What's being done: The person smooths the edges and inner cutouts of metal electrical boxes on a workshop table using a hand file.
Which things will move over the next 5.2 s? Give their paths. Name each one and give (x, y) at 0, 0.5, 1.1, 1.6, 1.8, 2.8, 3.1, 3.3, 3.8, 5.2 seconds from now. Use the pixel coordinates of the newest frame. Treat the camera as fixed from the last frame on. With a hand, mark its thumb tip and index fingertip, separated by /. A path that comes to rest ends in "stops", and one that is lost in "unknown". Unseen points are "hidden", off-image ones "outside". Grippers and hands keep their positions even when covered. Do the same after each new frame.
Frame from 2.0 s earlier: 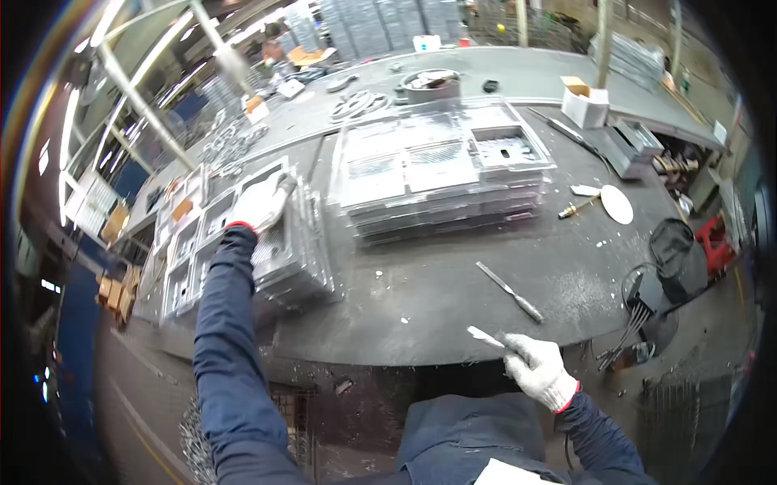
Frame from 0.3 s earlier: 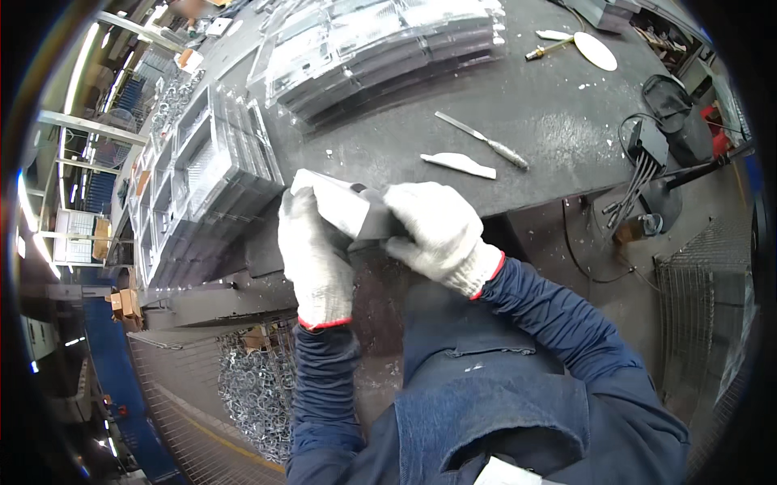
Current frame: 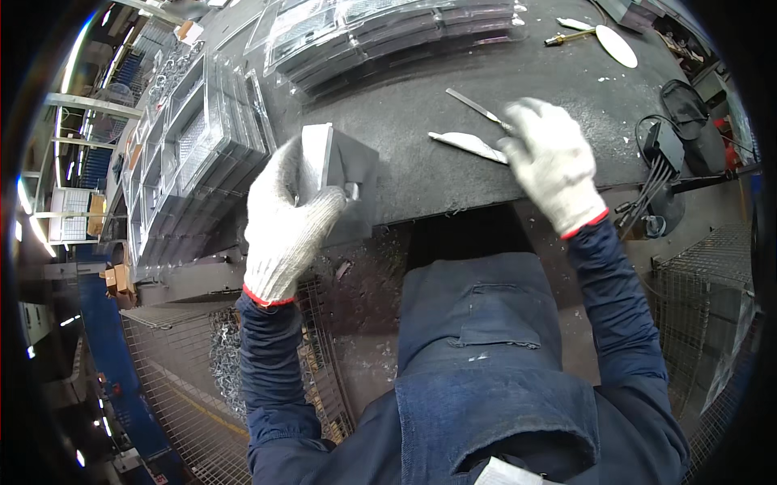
square metal box with cutout: (335, 176) (367, 154) (371, 148) (347, 132) (379, 142) (364, 166) (367, 166) (365, 169) (362, 166) (359, 166)
flat hand file: (488, 115) (445, 186) (392, 171) (441, 70) (453, 58) (425, 195) (407, 187) (399, 203) (387, 192) (479, 159)
left hand: (338, 186)/(315, 137) (360, 156)/(339, 120) (365, 154)/(345, 118) (345, 192)/(309, 148) (372, 209)/(340, 154) (364, 205)/(319, 172) (365, 205)/(317, 171) (369, 209)/(320, 176) (365, 203)/(318, 175) (361, 197)/(315, 172)
right hand: (505, 146)/(507, 120) (495, 216)/(481, 185) (428, 215)/(413, 184) (464, 122)/(447, 111) (456, 84)/(441, 75) (478, 234)/(454, 204) (451, 220)/(434, 199) (446, 238)/(427, 212) (427, 224)/(414, 192) (504, 180)/(499, 156)

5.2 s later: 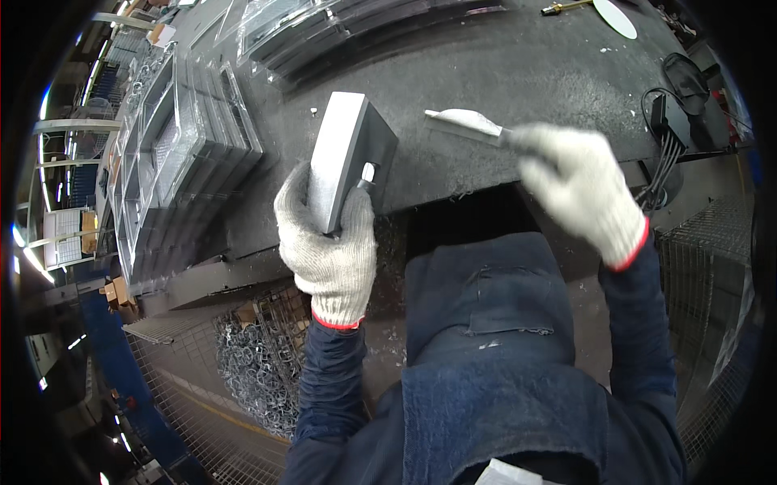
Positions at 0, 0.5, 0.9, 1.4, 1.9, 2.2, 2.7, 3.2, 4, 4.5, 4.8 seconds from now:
square metal box with cutout: (351, 155) (353, 153) (351, 156) (353, 156) (357, 151) (355, 152) (357, 136) stops
flat hand file: (486, 138) (495, 93) stops
white-wrapped scraper knife: (465, 120) (429, 152) (412, 170) (377, 172) (383, 171) (382, 170) (389, 165) (396, 160) (393, 169) (397, 163) (399, 170)
left hand: (356, 188)/(302, 166) (352, 190)/(303, 165) (360, 189)/(303, 165) (362, 193)/(305, 168) (365, 191)/(307, 164) (361, 192)/(303, 164) (375, 160)/(325, 125) (355, 154)/(303, 118) (364, 151)/(311, 123) (368, 150)/(315, 125) (362, 151)/(313, 131)
right hand: (513, 160)/(506, 134) (464, 168)/(466, 154) (440, 190)/(442, 177) (405, 194)/(403, 184) (403, 186)/(404, 176) (403, 184)/(409, 178) (385, 178)/(395, 165) (405, 177)/(406, 167) (413, 194)/(418, 189) (402, 182)/(401, 164) (407, 185)/(411, 168)

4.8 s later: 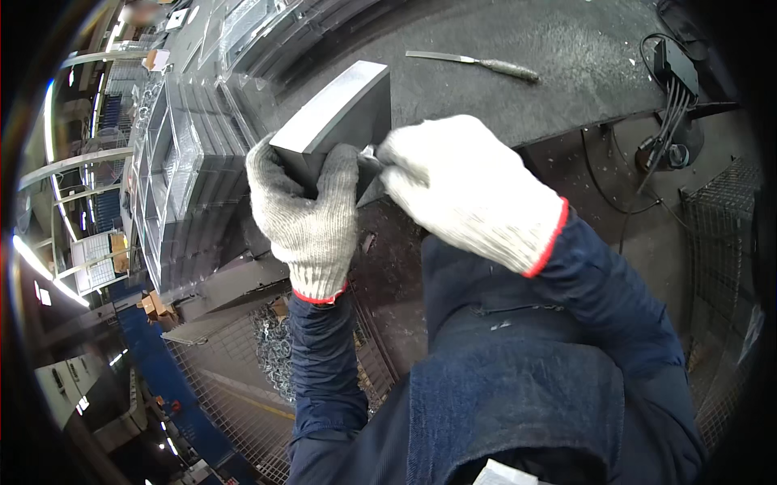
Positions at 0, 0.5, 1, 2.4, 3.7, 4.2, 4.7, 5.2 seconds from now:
square metal box with cutout: (338, 126) (324, 126) (334, 120) (318, 146) (332, 114) (319, 130) (318, 134) (334, 134)
white-wrapped scraper knife: (370, 155) (364, 141) hidden (359, 181) (369, 132) (347, 157) (345, 161) (364, 163)
left hand: (341, 141)/(292, 131) (326, 139)/(287, 132) (342, 115)/(307, 97) (313, 166)/(282, 157) (331, 154)/(282, 136) (325, 174)/(280, 156) (326, 170)/(280, 156) (334, 175)/(285, 157)
right hand: (390, 167)/(393, 149) (394, 148)/(398, 143) (372, 147)/(376, 139) (381, 191)/(384, 173) (378, 155)/(381, 140) (381, 170)/(379, 154) (389, 174)/(389, 169) (401, 169)/(404, 158)

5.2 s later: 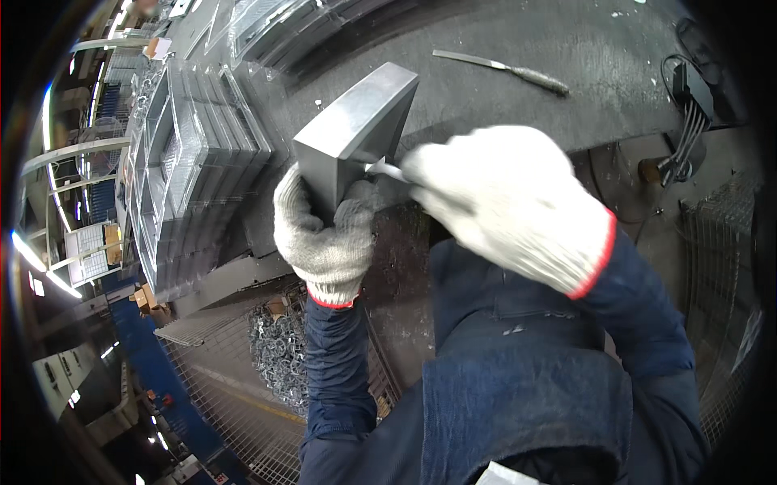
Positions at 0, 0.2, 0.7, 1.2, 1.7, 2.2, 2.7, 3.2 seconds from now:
square metal box with cutout: (354, 136) (345, 133) (332, 127) (385, 156) (389, 152) (390, 147) (388, 145) (366, 129)
white-wrapped scraper knife: (391, 171) (391, 157) (400, 152) (414, 163) (401, 148) (399, 156) (420, 154) (441, 121)
left hand: (353, 181)/(299, 158) (349, 179)/(294, 158) (314, 154)/(293, 139) (338, 133)/(349, 134) (341, 129)/(349, 131) (347, 122)/(361, 126) (342, 127)/(358, 127) (324, 162)/(343, 141)
right hand: (431, 179)/(435, 168) (439, 172)/(445, 163) (439, 168)/(431, 151) (455, 176)/(441, 155) (446, 163)/(439, 149) (434, 174)/(415, 154) (460, 170)/(439, 146) (476, 136)/(460, 112)

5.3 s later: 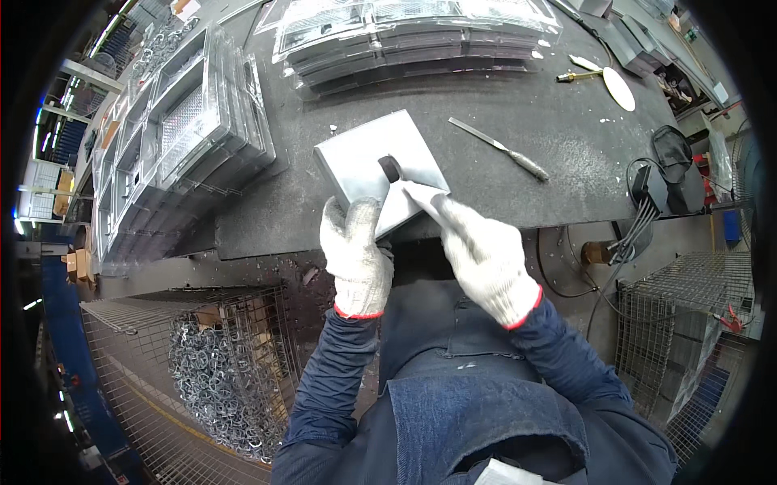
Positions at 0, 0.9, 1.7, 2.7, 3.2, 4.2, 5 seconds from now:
square metal box with cutout: (382, 170) (185, 101) (163, 118) hidden hidden hidden hidden
square metal box with cutout: hidden (324, 22) (324, 22) (324, 22) (324, 22) (290, 8) (366, 160)
white-wrapped scraper knife: (424, 198) (519, 183) (492, 199) (505, 172) (522, 161) (504, 167) (466, 170)
clear plastic tray: (413, 15) (413, 15) outside (134, 140) (148, 127) (155, 123) (155, 123)
left hand: (383, 236)/(354, 188) (219, 166)/(202, 142) (275, 66)/(264, 27) (127, 208)/(126, 182) (107, 206)/(112, 165) (229, 0)/(226, 5) (358, 165)/(326, 128)
right hand: (444, 229)/(435, 196) (524, 206)/(514, 176) (506, 220)/(496, 194) (520, 201)/(512, 168) (530, 189)/(529, 163) (506, 204)/(516, 167) (515, 163)/(522, 143)

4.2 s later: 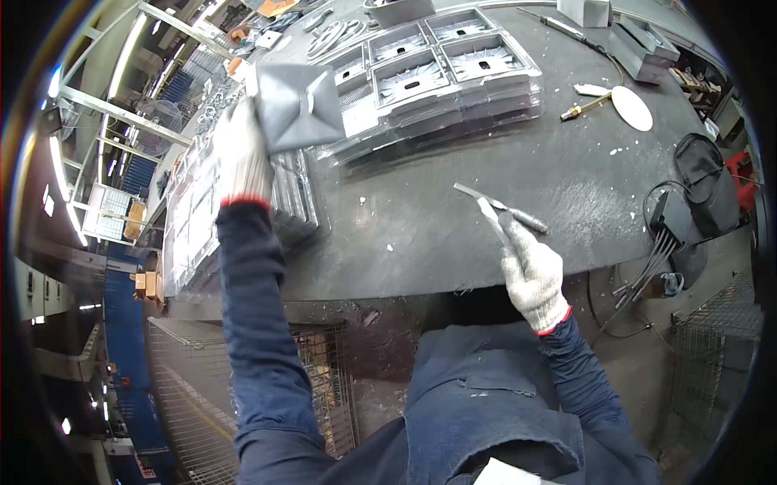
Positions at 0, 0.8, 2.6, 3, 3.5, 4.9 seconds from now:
square metal box with cutout: (299, 107) (367, 231) (384, 234) (383, 236) (383, 235) (361, 238)
flat hand file: (500, 206) (500, 206) (408, 244) (408, 253) (411, 250) (386, 267)
white-wrapped scraper knife: (493, 221) (460, 228) stops
left hand: (249, 109)/(250, 107) (359, 236)/(341, 205) (403, 281)/(383, 256) (401, 278)/(385, 260) (400, 276)/(386, 259) (366, 231)/(347, 194)
right hand: (501, 254)/(503, 219) (513, 212)/(516, 192) (435, 287)/(425, 261) (437, 285)/(425, 255) (436, 282)/(426, 257) (412, 296)/(401, 271)

